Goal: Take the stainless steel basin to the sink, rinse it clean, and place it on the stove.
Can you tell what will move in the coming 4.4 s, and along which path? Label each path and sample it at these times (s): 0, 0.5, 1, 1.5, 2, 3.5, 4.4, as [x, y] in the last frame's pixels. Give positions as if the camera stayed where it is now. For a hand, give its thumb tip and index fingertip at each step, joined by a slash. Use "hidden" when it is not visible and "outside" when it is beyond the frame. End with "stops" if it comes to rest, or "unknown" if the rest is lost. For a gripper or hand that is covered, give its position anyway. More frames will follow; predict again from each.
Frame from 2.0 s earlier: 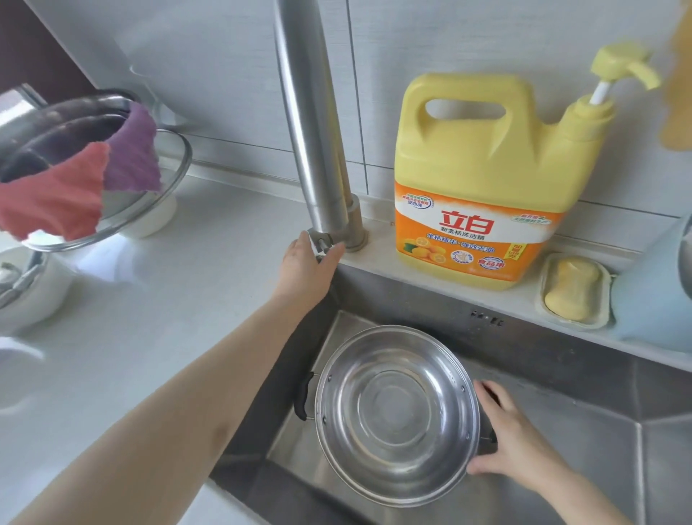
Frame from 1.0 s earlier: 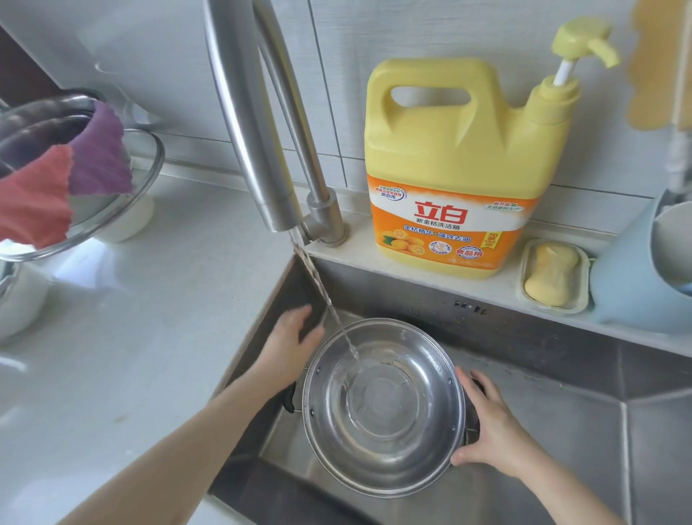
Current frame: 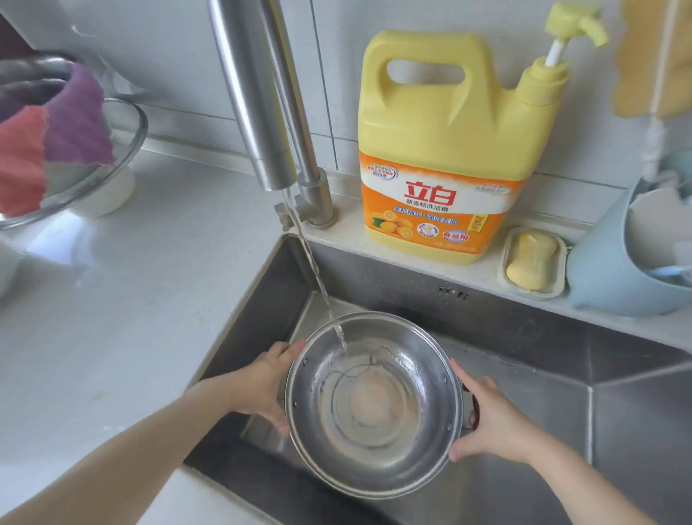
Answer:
stainless steel basin with black handles: [374, 405] [319, 356] [388, 372] [336, 347] [488, 367] [299, 401] [384, 422]
left hand: [294, 445]/[304, 335] [171, 397]/[226, 221] [210, 450]/[266, 274] [216, 395]/[213, 230] [366, 399]/[310, 286] [109, 440]/[204, 238] outside/[261, 307]
right hand: [449, 458]/[451, 355] [430, 468]/[452, 307] [632, 495]/[516, 233] [446, 458]/[478, 300] [646, 506]/outside [452, 487]/[440, 324] [603, 515]/[511, 316]

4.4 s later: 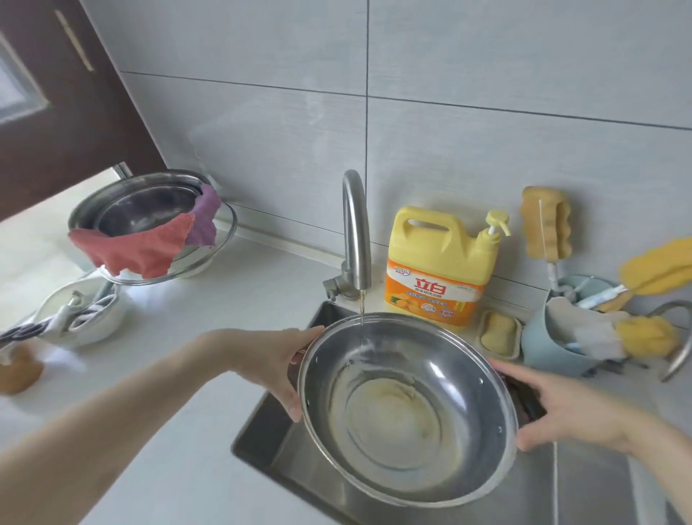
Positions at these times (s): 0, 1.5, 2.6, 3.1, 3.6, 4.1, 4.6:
stainless steel basin with black handles: [408, 409] [450, 379] [468, 414] [351, 406] [394, 369] [404, 425] [361, 378]
left hand: [304, 438]/[334, 347] [366, 403]/[337, 325] [368, 442]/[380, 327] [252, 408]/[299, 311] [312, 427]/[302, 310] [295, 436]/[340, 360] [273, 397]/[299, 290]
right hand: [514, 458]/[474, 360] [537, 464]/[561, 373] [589, 507]/[560, 355] [445, 468]/[429, 360] [487, 420]/[475, 303] [512, 478]/[470, 374] [436, 452]/[444, 343]

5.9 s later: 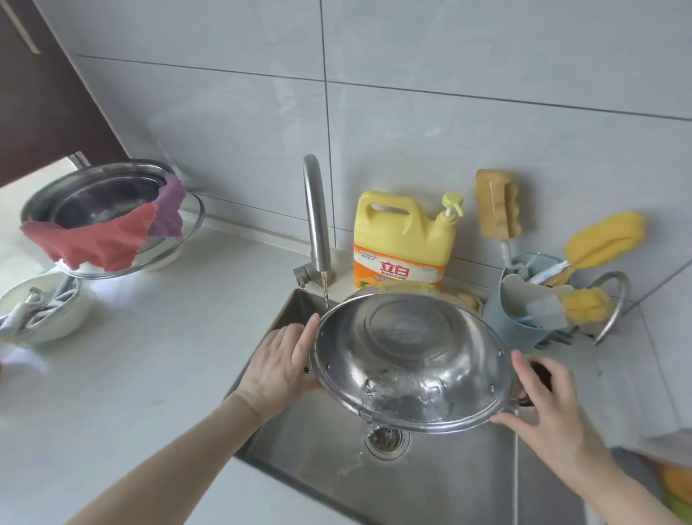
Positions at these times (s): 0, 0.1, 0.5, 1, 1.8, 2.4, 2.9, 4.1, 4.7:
stainless steel basin with black handles: [412, 358] [421, 351] [395, 354] [311, 336] [378, 326] [292, 332] [329, 333] [329, 341] [310, 336]
left hand: [338, 370]/[311, 302] [336, 359]/[313, 309] [315, 371]/[290, 321] [251, 369]/[214, 323] [309, 343]/[282, 297] [231, 366]/[191, 318] [266, 358]/[230, 309] [268, 374]/[234, 323] [252, 370]/[218, 318]
right hand: [497, 418]/[518, 339] [510, 395]/[534, 351] [487, 385]/[500, 341] [397, 376]/[386, 302] [453, 348]/[454, 302] [380, 374]/[368, 295] [413, 382]/[406, 300] [413, 390]/[403, 304] [392, 379]/[383, 298]

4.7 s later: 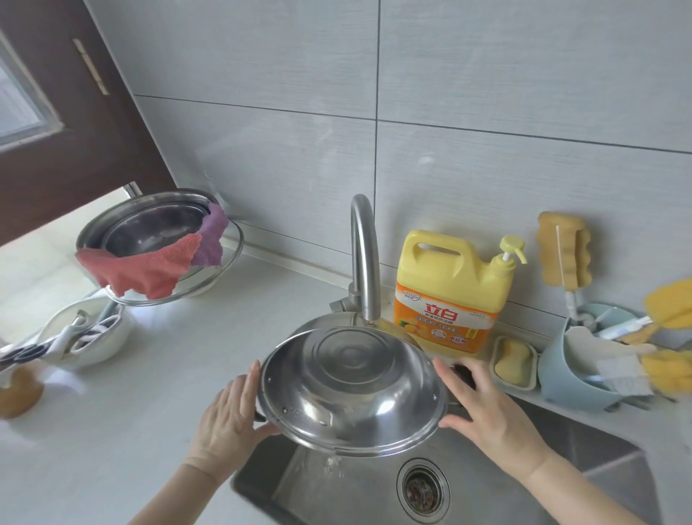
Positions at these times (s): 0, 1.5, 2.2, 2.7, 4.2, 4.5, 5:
stainless steel basin with black handles: [351, 385] [439, 411] [402, 402] [318, 395] [350, 396] [432, 400] [437, 418]
left hand: [287, 417]/[256, 358] [355, 428]/[331, 349] [326, 425]/[298, 356] [256, 426]/[220, 365] [279, 429]/[251, 359] [351, 420]/[325, 345] [348, 439]/[346, 346]
right hand: [441, 440]/[433, 349] [529, 498]/[540, 386] [498, 479]/[496, 371] [416, 439]/[401, 349] [445, 457]/[432, 357] [538, 502]/[523, 371] [526, 480]/[527, 378]

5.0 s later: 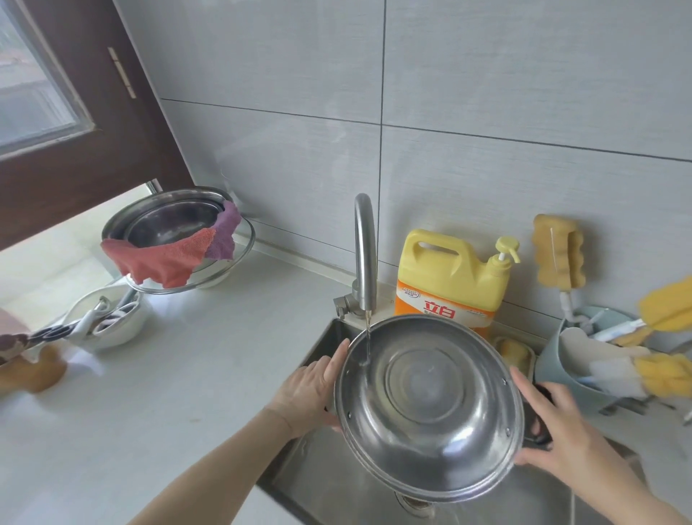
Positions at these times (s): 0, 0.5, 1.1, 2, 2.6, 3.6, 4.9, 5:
stainless steel basin with black handles: [429, 408] [399, 446] [365, 393] [382, 398] [456, 409] [475, 493] [446, 519] [445, 518]
left hand: [345, 426]/[345, 337] [313, 460]/[341, 371] [287, 386]/[330, 302] [299, 403]/[326, 311] [365, 409]/[342, 351] [384, 490]/[407, 398] [350, 307]/[354, 324] [354, 306]/[360, 318]
right hand: [513, 472]/[516, 372] [479, 489]/[468, 390] [428, 473]/[449, 382] [454, 469]/[465, 369] [566, 502]/[598, 413] outside/[568, 463] outside/[525, 501] outside/[525, 500]

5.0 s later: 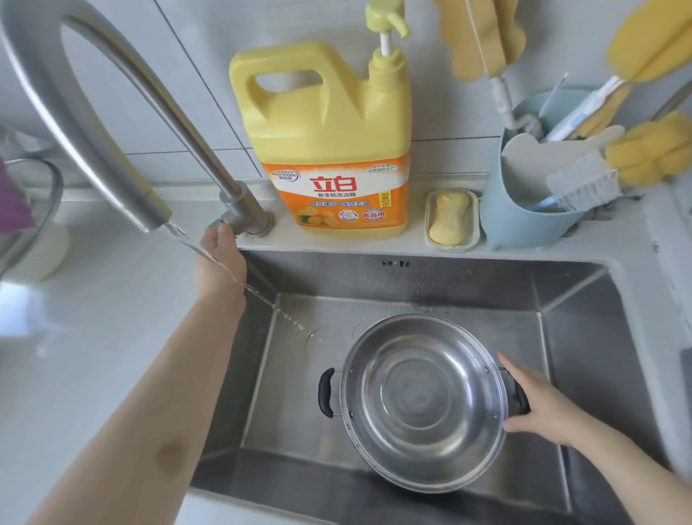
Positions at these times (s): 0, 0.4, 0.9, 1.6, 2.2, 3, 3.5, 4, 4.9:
stainless steel basin with black handles: [424, 403] [423, 402] [421, 403] [426, 385] hidden hidden [681, 483] hidden hidden
left hand: [225, 226]/[238, 239] [334, 367]/[305, 317] [352, 438]/[348, 344] [330, 440]/[278, 312] unknown
right hand: [500, 430]/[497, 352] [502, 451]/[494, 353] [494, 458]/[493, 355] [549, 462]/[585, 323] unknown

